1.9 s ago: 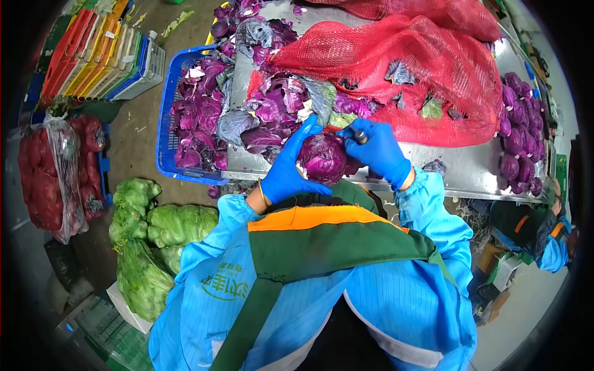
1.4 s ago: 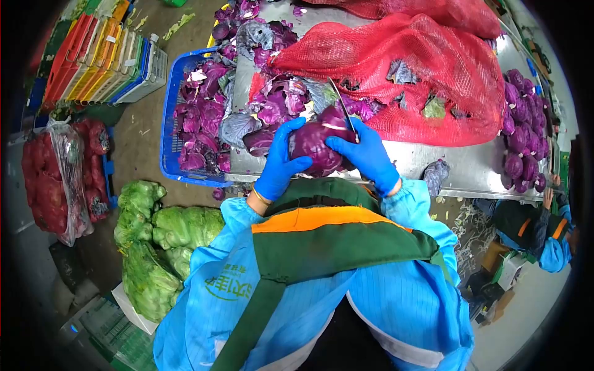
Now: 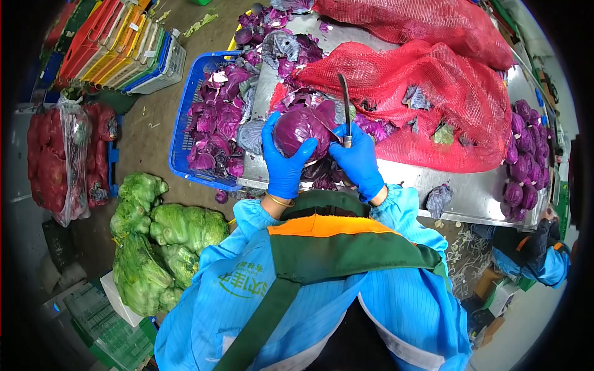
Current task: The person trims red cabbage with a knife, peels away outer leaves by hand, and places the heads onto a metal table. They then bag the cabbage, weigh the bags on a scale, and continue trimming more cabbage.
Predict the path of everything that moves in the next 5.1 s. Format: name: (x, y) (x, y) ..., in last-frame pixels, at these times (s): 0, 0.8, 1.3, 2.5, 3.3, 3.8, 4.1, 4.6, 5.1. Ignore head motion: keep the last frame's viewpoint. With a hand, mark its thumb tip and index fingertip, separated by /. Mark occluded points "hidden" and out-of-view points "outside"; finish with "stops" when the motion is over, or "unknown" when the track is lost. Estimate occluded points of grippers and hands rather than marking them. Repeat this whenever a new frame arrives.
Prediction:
red cabbage head: (302, 135) (300, 134) (307, 152) (285, 133) (286, 134) (298, 140) (309, 147) (362, 156) (387, 156)
curved knife: (346, 113) (342, 123) (353, 84) (306, 134) (359, 97) (354, 106) (357, 119) (417, 153) (431, 153)
left hand: (314, 142)/(278, 115) (293, 151)/(288, 111) (310, 180)/(299, 121) (251, 135)/(288, 117) (256, 142)/(277, 119) (287, 155)/(288, 120) (317, 170)/(289, 121) (372, 192)/(348, 120) (397, 170)/(368, 111)
right hand: (329, 145)/(335, 136) (321, 158)/(328, 121) (338, 107)/(339, 107) (317, 153)/(322, 107) (340, 126)/(340, 97) (335, 140)/(332, 118) (342, 146)/(343, 138) (402, 163)/(393, 156) (409, 172)/(408, 153)

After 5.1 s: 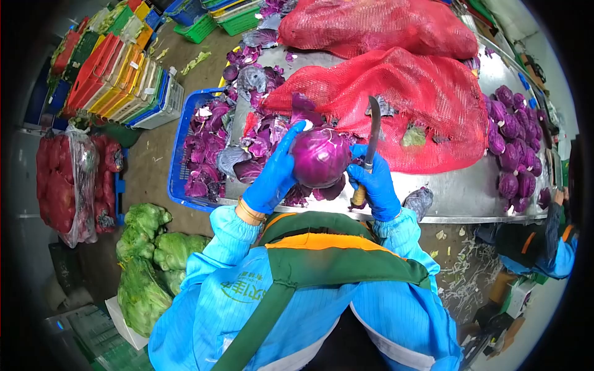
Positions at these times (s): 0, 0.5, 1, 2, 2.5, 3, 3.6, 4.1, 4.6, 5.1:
red cabbage head: (319, 157) (314, 148) (326, 164) (375, 193) (376, 201) (373, 178) (360, 163) (362, 166) (357, 146) (453, 165)
curved knife: (371, 148) (360, 158) (380, 146) (421, 173) (436, 171) (421, 177) (425, 166) (412, 172) (426, 165) (451, 193)
left hand: (312, 162)/(300, 121) (315, 164)/(298, 121) (310, 157)/(306, 127) (389, 209)/(388, 173) (391, 222)/(387, 174) (402, 200)/(388, 150) (386, 190)/(369, 137) (386, 191)/(372, 140) (351, 141)/(361, 132) (356, 158)/(343, 131)
right hand: (348, 170)/(349, 152) (344, 179)/(349, 172) (357, 170)/(349, 138) (410, 174)/(407, 165) (420, 172)/(420, 163) (404, 189)/(404, 167) (409, 175)/(420, 155) (401, 172)/(406, 164) (413, 172)/(413, 148) (473, 182)/(464, 176)

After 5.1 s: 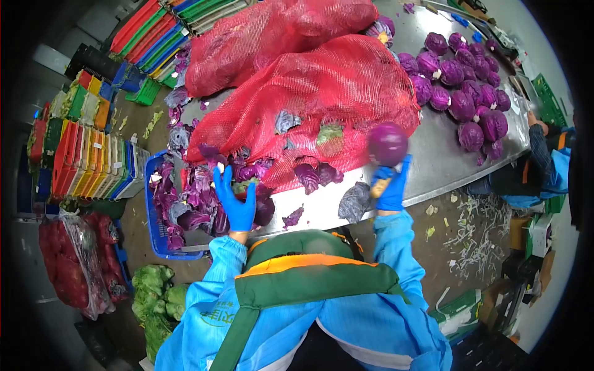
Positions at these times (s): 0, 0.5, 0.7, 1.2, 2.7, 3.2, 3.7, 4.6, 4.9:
red cabbage head: (387, 145) (446, 123) (446, 123) (446, 123) (446, 123) (446, 123) (446, 123) (446, 123) hidden
curved knife: (382, 178) (410, 145) hidden hidden (340, 189) (204, 201) (202, 212) (211, 199) (187, 212)
red cabbage head with grayish outer leaves: hidden (392, 56) (392, 56) (395, 58) (275, 174) (173, 225) (180, 213) (180, 214) (166, 227)
opened red mesh sack: (316, 111) (316, 111) (316, 111) (327, 97) (291, 116) stops
left hand: (254, 185)/(229, 168) (189, 206)/(176, 196) (266, 173)/(267, 164) (297, 90)/(284, 67) (277, 191)/(256, 146) (161, 230)/(169, 215) (192, 217)/(169, 198) (188, 223)/(169, 204) (176, 226)/(159, 230)
right hand: (407, 156)/(392, 154) (422, 120)/(423, 111) (395, 85)/(409, 76) (392, 79)/(397, 80) (317, 206)/(328, 181) (198, 210)/(198, 197) (206, 223)/(202, 203) (209, 206)/(212, 203) (193, 225)/(192, 219)

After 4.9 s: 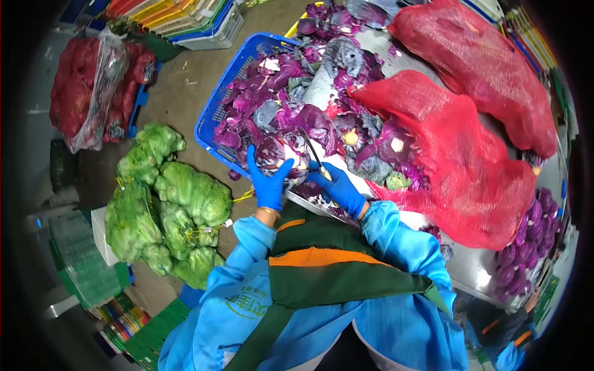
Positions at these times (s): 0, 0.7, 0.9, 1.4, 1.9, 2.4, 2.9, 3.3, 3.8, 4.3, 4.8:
curved knife: (314, 154) (281, 102) (302, 130) (322, 127) (311, 135) (335, 107) (303, 121) (327, 107) (325, 136) (331, 142) (318, 106)
red cabbage head with grayish outer leaves: (280, 158) (265, 154) (290, 150) (299, 147) (297, 144) (298, 144) (292, 139) (295, 139) (296, 147) (294, 142) (306, 151)
left hand: (291, 162)/(254, 145) (251, 158)/(245, 142) (287, 151)/(281, 125) (297, 146)/(285, 128) (299, 148)/(278, 121) (298, 153)/(281, 119) (293, 148)/(268, 123) (295, 150)/(270, 125) (284, 159)/(285, 122) (304, 164)/(271, 117) (316, 177)/(288, 123)
right hand: (314, 177)/(312, 165) (283, 120)/(284, 116) (310, 153)/(311, 122) (321, 139)/(323, 120) (323, 143)/(317, 113) (337, 116)/(335, 122) (313, 133)/(312, 107) (332, 116)/(332, 115) (311, 156)/(322, 127) (327, 153)/(335, 123) (317, 110)/(317, 102)

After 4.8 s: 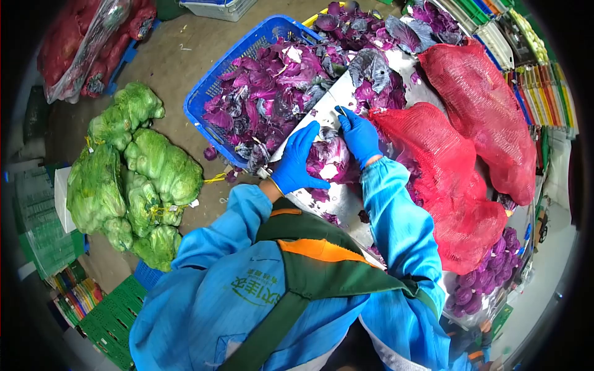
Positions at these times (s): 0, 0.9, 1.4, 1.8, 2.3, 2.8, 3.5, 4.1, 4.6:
curved knife: (342, 113) (349, 145) (342, 136) (357, 116) (368, 123) (364, 138) (362, 124) (355, 117) (342, 140)
red cabbage head with grayish outer leaves: (326, 158) (323, 149) (329, 145) (335, 146) (314, 150) (318, 147) stops
left hand: (328, 185)/(314, 125) (331, 171)/(298, 121) (337, 167)/(310, 121) (347, 173)/(314, 131) (311, 175)/(289, 127) (325, 156)/(295, 122) (312, 163)/(319, 116) (324, 167)/(306, 116) (319, 173)/(309, 122)
right hand: (341, 118)/(340, 108) (348, 161)/(360, 137) (346, 154)/(357, 134) (355, 135)/(357, 128) (353, 137)/(365, 124) (343, 155)/(341, 156) (348, 141)/(355, 142) (344, 143)/(347, 137) (335, 149)/(342, 126)

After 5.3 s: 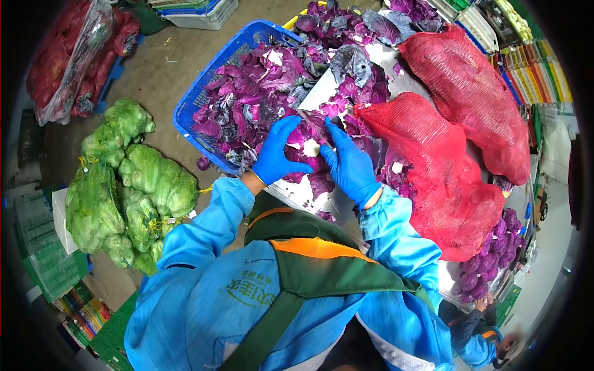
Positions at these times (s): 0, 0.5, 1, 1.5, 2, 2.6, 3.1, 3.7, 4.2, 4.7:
curved knife: (319, 133) (330, 122) (339, 131) (329, 132) (366, 110) (331, 137) (354, 128) (324, 150) (325, 163) (315, 153)
red cabbage head with grayish outer leaves: (307, 143) (311, 145) (312, 140) (317, 140) (293, 156) (315, 155) (294, 163) (291, 160) (298, 166) (291, 169)
left hand: (311, 171)/(301, 119) (312, 172)/(305, 122) (313, 165)/(307, 117) (323, 162)/(306, 119) (286, 181)/(271, 136) (325, 173)/(313, 127) (294, 171)/(280, 137) (265, 119)/(268, 119) (292, 165)/(292, 136) (284, 142)/(290, 138)
right hand: (322, 151)/(332, 121) (323, 147)/(331, 126) (330, 156)/(340, 127) (331, 148)/(342, 126) (363, 120)/(360, 121) (332, 159)/(335, 139) (346, 143)/(354, 134) (305, 177)/(320, 158) (319, 177)/(321, 155) (308, 175)/(312, 155)

